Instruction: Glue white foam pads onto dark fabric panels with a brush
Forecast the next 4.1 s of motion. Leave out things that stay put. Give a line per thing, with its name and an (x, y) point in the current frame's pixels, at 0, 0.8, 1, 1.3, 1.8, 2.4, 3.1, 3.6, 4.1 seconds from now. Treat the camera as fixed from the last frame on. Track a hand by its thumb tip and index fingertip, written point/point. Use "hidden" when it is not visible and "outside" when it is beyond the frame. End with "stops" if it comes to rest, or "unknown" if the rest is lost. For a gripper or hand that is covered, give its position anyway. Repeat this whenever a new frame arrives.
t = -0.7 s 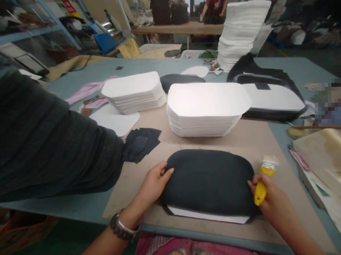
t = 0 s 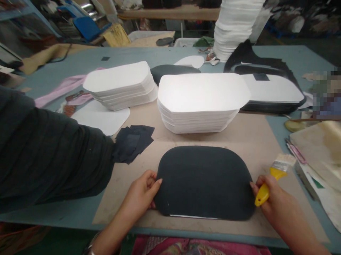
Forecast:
yellow-handled glue brush: (275, 176) (266, 202) (221, 195) (214, 192) (221, 191) (251, 198) (249, 199) (245, 199) (268, 198)
dark rounded fabric panel: (205, 183) (207, 192) (206, 189) (205, 190) (204, 192) (203, 186) stops
left hand: (163, 180)/(157, 182) (186, 151)/(189, 146) (192, 148)/(196, 146) (191, 150)/(195, 147) (174, 151)/(181, 146) (176, 217)/(184, 208) (175, 217)/(183, 202) (177, 218)/(183, 198) (174, 215)/(180, 198)
right hand: (252, 188)/(258, 187) (229, 228)/(241, 220) (202, 226)/(207, 222) (198, 217)/(202, 214) (202, 216)/(206, 214) (230, 221)/(230, 215) (227, 221)/(230, 215) (226, 220)/(227, 214) (243, 221)/(247, 216)

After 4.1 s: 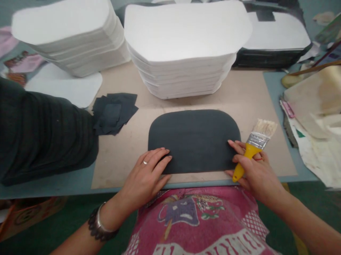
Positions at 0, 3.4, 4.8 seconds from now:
yellow-handled glue brush: (253, 149) outside outside
left hand: (167, 173)/(171, 158) (176, 81)/(191, 62) (198, 79)/(202, 57)
right hand: (229, 169)/(233, 165) outside outside

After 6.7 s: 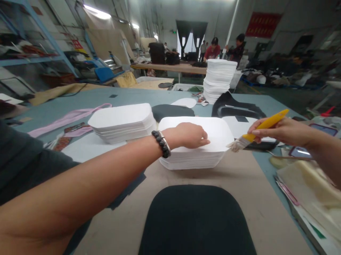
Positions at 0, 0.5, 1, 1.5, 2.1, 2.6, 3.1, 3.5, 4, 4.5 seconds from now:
yellow-handled glue brush: (257, 132) (270, 115) (262, 122) (219, 127) (252, 145) (319, 183) (287, 253) (277, 238) (275, 234) (267, 231)
white foam pad: (205, 131) (205, 131) (210, 141) (114, 37) hidden hidden outside (202, 238) (203, 239) (198, 237)
left hand: (210, 141)/(204, 143) (231, 129)/(220, 128) (227, 128)/(220, 127) outside unknown
right hand: (252, 132)/(249, 134) (252, 116)/(255, 119) (249, 120)/(248, 123) (212, 143)/(213, 138) (219, 137)/(214, 133) (285, 179)/(302, 174) outside (255, 249)/(262, 247) (254, 251)/(261, 248) (252, 246)/(251, 241)

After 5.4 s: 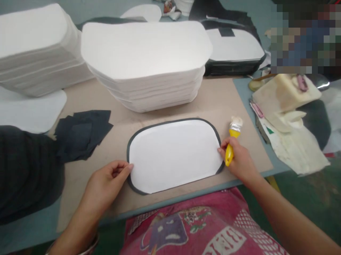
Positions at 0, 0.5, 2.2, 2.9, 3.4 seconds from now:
yellow-handled glue brush: (233, 138) (237, 139) (239, 139) (305, 184) hidden
white foam pad: (175, 155) (184, 154) (178, 160) stops
left hand: (134, 167)/(130, 171) (134, 167)/(133, 172) (182, 158)/(175, 138) (176, 153)/(172, 135) (176, 155)/(173, 136)
right hand: (220, 151)/(223, 149) (222, 152)/(227, 148) (223, 154)/(228, 151) (269, 181)/(277, 185) unknown

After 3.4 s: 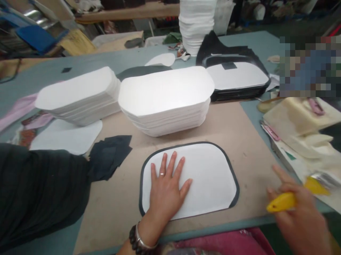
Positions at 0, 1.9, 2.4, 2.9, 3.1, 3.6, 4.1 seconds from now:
yellow-handled glue brush: hidden hidden hidden (222, 176) (208, 167) (213, 165) (205, 142)
small dark fabric patch: hidden hidden hidden (99, 156) (150, 171) (186, 181) (185, 154)
left hand: (187, 179)/(184, 159) (102, 163)/(106, 164) (104, 163)/(107, 156) (105, 160)/(101, 163) (138, 170)/(135, 173) (178, 178)/(176, 179) (176, 155)/(175, 160)

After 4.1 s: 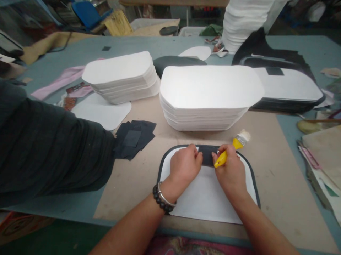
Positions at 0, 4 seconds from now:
left hand: (199, 154)/(196, 158) (159, 206)/(168, 182)

